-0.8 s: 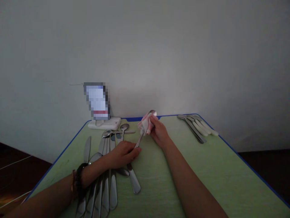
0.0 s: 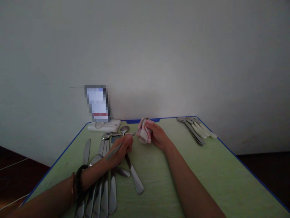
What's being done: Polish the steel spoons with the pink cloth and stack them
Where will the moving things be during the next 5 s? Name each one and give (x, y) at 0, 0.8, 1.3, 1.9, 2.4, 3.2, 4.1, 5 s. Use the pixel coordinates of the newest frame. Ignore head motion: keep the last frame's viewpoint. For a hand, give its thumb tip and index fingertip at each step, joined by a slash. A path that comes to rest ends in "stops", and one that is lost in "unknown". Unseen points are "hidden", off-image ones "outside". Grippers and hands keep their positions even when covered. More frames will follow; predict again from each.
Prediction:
steel spoon: (127, 140) (131, 140) (130, 139) (138, 133) (140, 137) (143, 138) (144, 137) (144, 140)
pink cloth: (145, 131) (149, 126) (149, 125) (156, 122) (150, 122) (153, 124) (154, 125) (157, 125)
left hand: (131, 135)/(127, 148) (135, 138)/(130, 152) (134, 135)/(132, 148) (131, 133)/(135, 142) (138, 143)/(139, 150) (138, 143)/(140, 150) (139, 146)/(139, 152) (139, 147)/(137, 155)
right hand: (145, 124)/(144, 125) (149, 119)/(148, 120) (147, 122)/(149, 120) (155, 117)/(157, 118) (152, 117)/(151, 123) (155, 120)/(155, 119) (154, 118)/(152, 117) (161, 114)/(158, 121)

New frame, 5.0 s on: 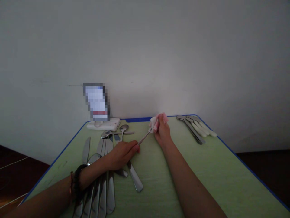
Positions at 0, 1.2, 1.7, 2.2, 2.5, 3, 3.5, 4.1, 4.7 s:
pink cloth: (156, 123) (156, 122) (148, 126) (155, 124) (159, 123) (150, 125) (152, 125) (157, 123) (157, 124)
right hand: (160, 113)/(157, 119) (161, 112)/(153, 117) (151, 114)/(144, 120) unknown

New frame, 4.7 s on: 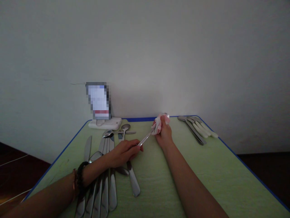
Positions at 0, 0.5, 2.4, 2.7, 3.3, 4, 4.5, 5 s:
steel spoon: (149, 134) (148, 129) (149, 128) (150, 130) (148, 120) (147, 121) (148, 121) (149, 134)
pink cloth: (159, 124) (155, 124) (155, 123) (154, 124) (149, 128) (143, 134) (143, 133) (155, 123)
left hand: (140, 146)/(141, 152) (139, 141)/(135, 150) (139, 139)/(140, 149) (142, 145)/(136, 153) (138, 139)/(135, 147) (138, 136)/(135, 147) (139, 138)/(134, 147) (142, 145)/(135, 154)
right hand: (162, 113)/(159, 118) (156, 114)/(151, 119) (162, 112)/(152, 116) (160, 112)/(152, 115) unknown

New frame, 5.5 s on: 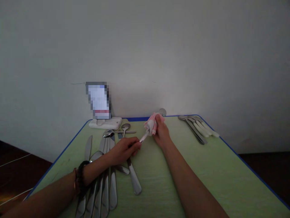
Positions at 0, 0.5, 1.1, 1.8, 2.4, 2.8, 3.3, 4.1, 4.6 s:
steel spoon: (148, 133) (147, 127) (145, 127) (147, 133) (139, 138) (141, 138) stops
pink cloth: (153, 124) (146, 128) (144, 129) (154, 123) (146, 127) (151, 124) (147, 126) (147, 126) (151, 124)
left hand: (141, 144)/(135, 153) (141, 142)/(137, 150) (141, 142)/(135, 151) (141, 147)/(135, 155) (141, 141)/(145, 141) (142, 141)/(145, 143) stops
right hand: (157, 113)/(153, 119) (147, 119)/(145, 127) (146, 117)/(141, 125) (160, 112)/(154, 116) (149, 118)/(145, 122) (154, 117)/(152, 117) (148, 120)/(146, 120) (147, 120)/(145, 121) (153, 116)/(150, 118)

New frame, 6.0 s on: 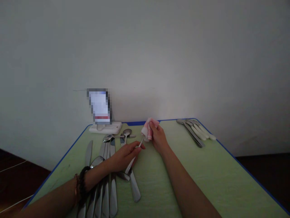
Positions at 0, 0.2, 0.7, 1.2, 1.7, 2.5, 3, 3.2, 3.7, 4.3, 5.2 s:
steel spoon: (140, 144) (140, 143) (138, 142) (138, 145) (138, 141) (140, 143) (137, 143) (139, 144) (138, 143) (140, 147) (145, 135)
pink cloth: (149, 128) (147, 128) (144, 127) (144, 128) (147, 126) (152, 126) (145, 131) (150, 128) (146, 130) (152, 127) (154, 127)
left hand: (141, 147)/(144, 150) (140, 146)/(143, 148) (141, 144)/(142, 148) (142, 147)/(140, 151) (140, 143)/(138, 150) (140, 146)/(139, 152) (140, 143)/(138, 148) (141, 145)/(140, 150) (139, 143)/(135, 153) (141, 151)/(132, 161) (140, 146)/(141, 145)
right hand: (150, 122)/(148, 125) (147, 121)/(146, 125) (143, 120)/(143, 125) (144, 121)/(143, 126) (150, 117)/(144, 123) (154, 119)/(148, 124) (145, 123)/(146, 132) (151, 119)/(146, 126) (146, 122)/(145, 129) (154, 119)/(149, 125) (155, 118)/(153, 122)

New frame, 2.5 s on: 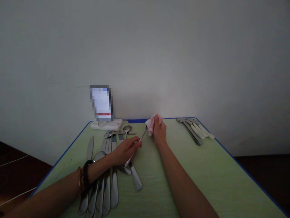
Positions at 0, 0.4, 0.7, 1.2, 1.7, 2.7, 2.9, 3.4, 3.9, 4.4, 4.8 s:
steel spoon: (140, 140) (138, 139) (140, 140) (138, 140) (141, 143) (146, 132) (146, 132) (139, 130) (134, 132) (120, 137) (121, 130)
pink cloth: (153, 124) (146, 128) (150, 125) (147, 127) (153, 124) (155, 125) (156, 124) (148, 127) (153, 128) (146, 135) (147, 139)
left hand: (141, 142)/(140, 148) (140, 140)/(139, 145) (142, 141)/(140, 146) (140, 140)/(135, 149) (142, 148)/(133, 156) (141, 142)/(142, 142) (143, 146)/(143, 143) (138, 136)/(139, 142) (132, 132)/(133, 141) (132, 130)/(131, 141) (131, 128)/(130, 140)
right hand: (155, 116)/(148, 121) (146, 120)/(147, 129) (152, 117)/(147, 123) (147, 120)/(145, 127) (154, 117)/(150, 123) (156, 116)/(153, 120) (157, 116)/(155, 120) (147, 121)/(146, 124) (152, 120)/(151, 119) (143, 129)/(142, 127) (142, 134)/(141, 134)

